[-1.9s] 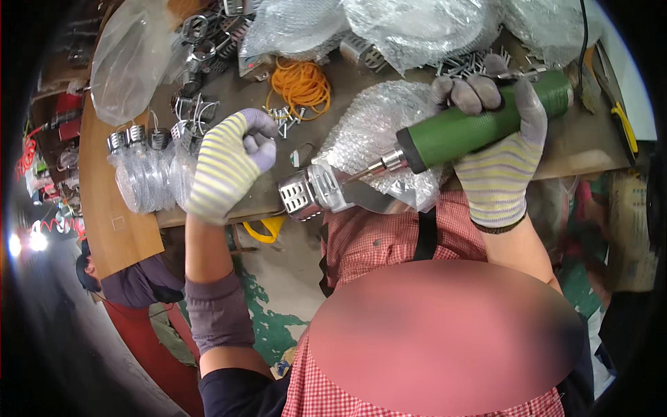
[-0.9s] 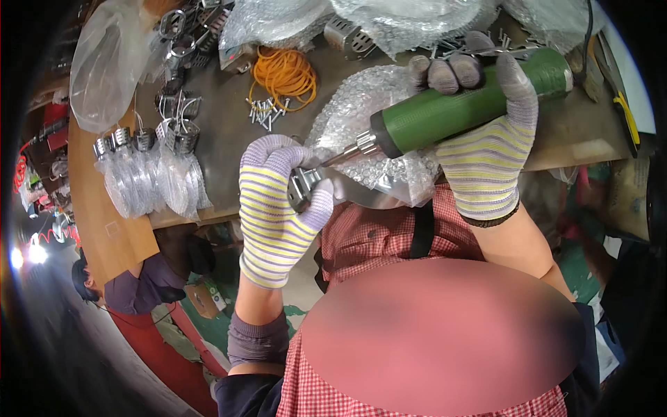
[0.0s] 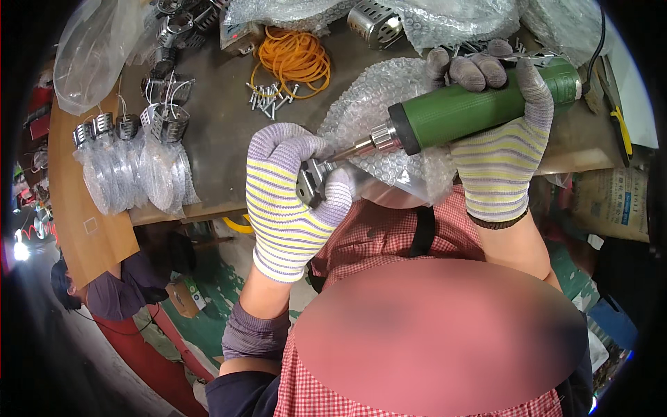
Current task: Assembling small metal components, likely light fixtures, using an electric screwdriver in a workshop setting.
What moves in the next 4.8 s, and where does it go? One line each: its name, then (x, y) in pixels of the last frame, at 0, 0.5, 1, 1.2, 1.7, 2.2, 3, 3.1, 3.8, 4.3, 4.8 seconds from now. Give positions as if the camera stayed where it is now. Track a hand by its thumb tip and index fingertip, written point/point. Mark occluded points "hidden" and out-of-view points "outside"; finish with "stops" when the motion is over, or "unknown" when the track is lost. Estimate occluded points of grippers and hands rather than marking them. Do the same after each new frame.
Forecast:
green electric screwdriver: (474, 108) (468, 110) (466, 108) (473, 108) (478, 126) (479, 127) (477, 138) (485, 130) (543, 112) (474, 89) (464, 79)
bubble-wrapped lamp with metal base: (377, 136) (373, 138) (375, 136) (367, 135) (369, 136) (370, 137) (377, 141) (375, 138) (386, 118) (359, 134) (370, 132)
left hand: (334, 178)/(319, 149) (335, 180)/(320, 149) (334, 177)/(324, 143) (309, 174)/(295, 141) (272, 144)/(283, 129) (284, 146)/(292, 133) (300, 156)/(301, 137) (295, 165)/(293, 138) (256, 124)/(304, 154) (232, 189)/(218, 126) (277, 109)/(308, 87)
right hand: (526, 64)/(504, 52) (510, 61)/(501, 57) (510, 58)/(491, 38) (516, 63)/(492, 40) (528, 86)/(504, 60) (528, 84)/(507, 62) (530, 104)/(516, 82) (530, 100)/(512, 73) (616, 90)/(592, 87) (521, 46)/(489, 25) (502, 36)/(483, 25)

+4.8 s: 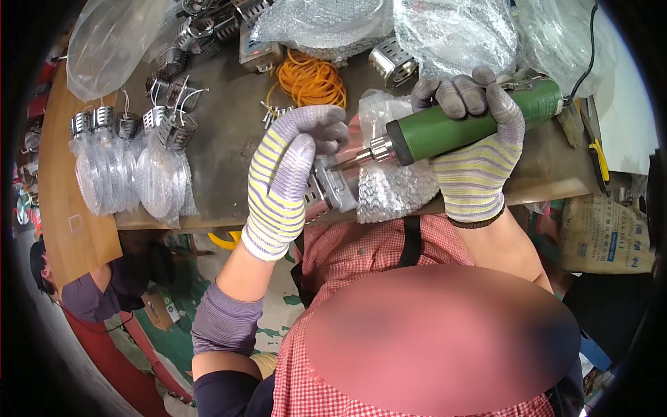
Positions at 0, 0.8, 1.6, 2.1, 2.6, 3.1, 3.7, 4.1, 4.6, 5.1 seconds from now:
green electric screwdriver: (466, 123) (482, 144) (476, 143) (475, 146) (476, 147) (475, 146) (507, 143) (614, 112) (598, 150) (598, 150)
bubble-wrapped lamp with metal base: (382, 162) (380, 164) (382, 165) (381, 163) (382, 160) (381, 160) (387, 161) (397, 150) (391, 154) (386, 127)
left hand: (302, 132)/(327, 114) (276, 139)/(300, 125) (279, 139)/(304, 127) (281, 140)/(309, 130) (289, 141)/(314, 131) (289, 140)/(317, 134) (286, 145)/(296, 125) (332, 199)/(343, 125) (329, 198)/(326, 130) (325, 187)/(289, 153)
right hand: (502, 90)/(488, 79) (517, 107)/(500, 91) (516, 109)/(501, 93) (521, 117)/(508, 102) (518, 116)/(506, 98) (520, 117)/(508, 102) (537, 111)/(502, 108) (601, 120)/(623, 112) (481, 117)/(507, 99) (338, 160)/(343, 121)

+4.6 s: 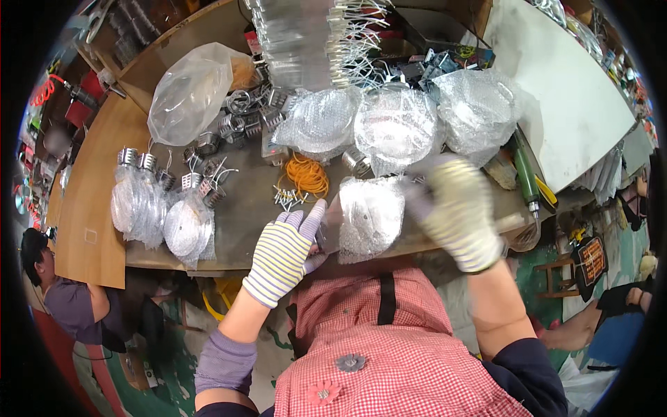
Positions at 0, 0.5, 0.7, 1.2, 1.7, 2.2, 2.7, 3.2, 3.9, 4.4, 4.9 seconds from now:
bubble-wrapped lamp with metal base: (363, 219) (350, 196) (327, 208) (272, 190) (240, 208) (216, 253) (233, 243) (272, 255) (219, 248) (227, 232) (284, 230)
orange rubber band: hidden hidden hidden hidden hidden hidden hidden hidden hidden (263, 235) (237, 249)
left hand: (320, 254)/(320, 203) (318, 245)/(297, 209) (315, 241)/(293, 211) (290, 241)/(241, 213) (211, 269)/(264, 226) (224, 287)/(249, 272) (236, 282)/(275, 256) (262, 280)/(248, 252) (225, 286)/(245, 262) (234, 272)/(262, 247) (262, 259)/(261, 243)
right hand: (413, 181)/(433, 166) (326, 211)/(329, 186) (320, 179)/(321, 148) (344, 223)/(341, 188) (257, 225)/(254, 179) (317, 176)/(309, 168) (286, 231)/(277, 214) (334, 156)/(299, 124) (298, 191)/(287, 185) (276, 223)/(263, 203) (314, 312)/(264, 233)

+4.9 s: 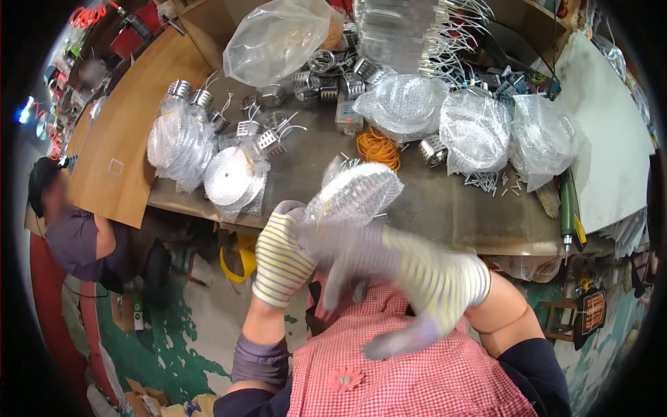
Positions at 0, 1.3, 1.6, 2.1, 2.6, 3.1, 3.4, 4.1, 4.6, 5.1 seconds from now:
bubble-wrapped lamp with metal base: (349, 203) (381, 231) (358, 254) (269, 206) (233, 173) stops
bubble-wrapped lamp with white wires: (475, 130) (475, 130) (475, 130) (475, 130) (475, 130) (463, 135) (469, 133) (452, 231) (453, 228) (461, 223)
orange rubber band: (321, 214) hidden (349, 270) (245, 178) hidden hidden hidden (241, 148) stops
left hand: (314, 230)/(314, 212) (339, 271)/(332, 231) (282, 238)/(325, 240) (235, 206)/(239, 190) (215, 175)/(202, 159) (338, 210)/(337, 185) (375, 224)/(382, 204) (336, 198)/(344, 189) (391, 243)/(404, 203) (351, 235)/(342, 235)
right hand: (400, 295)/(352, 202) (416, 388)/(356, 273) (385, 242)/(373, 189) (322, 283)/(317, 238) (361, 276)/(351, 263) (477, 106)/(491, 92) (484, 91)/(490, 84) (421, 226)/(407, 203) (444, 268)/(433, 213) (381, 237)/(382, 227)

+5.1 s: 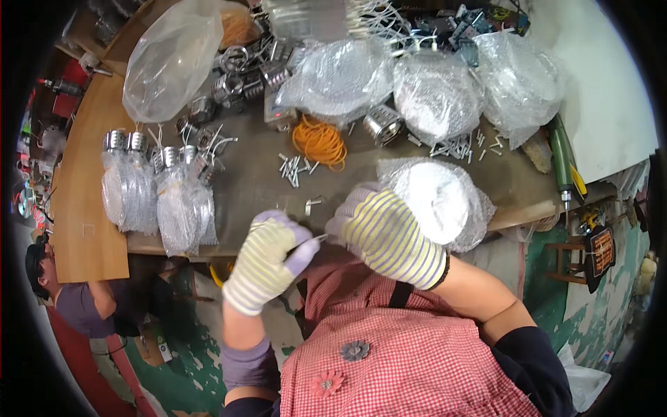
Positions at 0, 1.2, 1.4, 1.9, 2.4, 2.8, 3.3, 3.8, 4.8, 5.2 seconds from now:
perforated metal socket cup: hidden (270, 213) (269, 215) (286, 237) (322, 231) (339, 228) (359, 236) stops
left hand: (308, 244)/(299, 246) (263, 214)/(256, 183) (282, 223)/(271, 186) (277, 243)/(265, 189) (349, 238)/(288, 179) (314, 232)/(294, 191) (361, 259)/(348, 204) (308, 209)/(310, 199) (316, 203)/(323, 195) (359, 215)/(366, 206)
right hand: (339, 241)/(338, 230) (340, 239)/(341, 231) (338, 238)/(342, 229) (336, 236)/(341, 226) (357, 256)/(337, 192) (359, 247)/(342, 199) (385, 256)/(361, 190) (446, 226)/(451, 189) (478, 156)/(484, 148) (477, 159)/(484, 151)

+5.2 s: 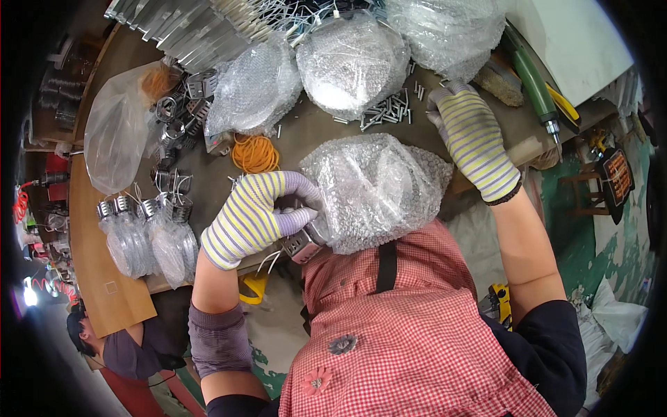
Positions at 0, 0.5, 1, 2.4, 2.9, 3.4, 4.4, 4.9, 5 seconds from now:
green electric screwdriver: (533, 81) (533, 81) (533, 81) (524, 51) (420, 141) (411, 144) (408, 141) (403, 142) (403, 142)
bubble-wrapped lamp with white wires: (373, 192) (373, 192) (375, 189) (368, 190) (361, 189) (360, 191) (354, 192) stops
perforated metal socket cup: (301, 244) (304, 251) (306, 241) (304, 232) (310, 230) (314, 230) (308, 229) stops
left hand: (303, 213)/(309, 203) (317, 226)/(322, 206) (337, 248)/(312, 197) (324, 231)/(306, 199) (338, 227)/(309, 194) (343, 231)/(318, 197) (335, 229)/(308, 192) stops
right hand: (432, 114)/(438, 102) (440, 113)/(441, 103) (433, 136)/(437, 127) (528, 78)/(543, 55) (482, 95)/(441, 83) (472, 102)/(438, 94) (458, 100)/(430, 98) (448, 101)/(422, 96) (448, 102)/(421, 96)

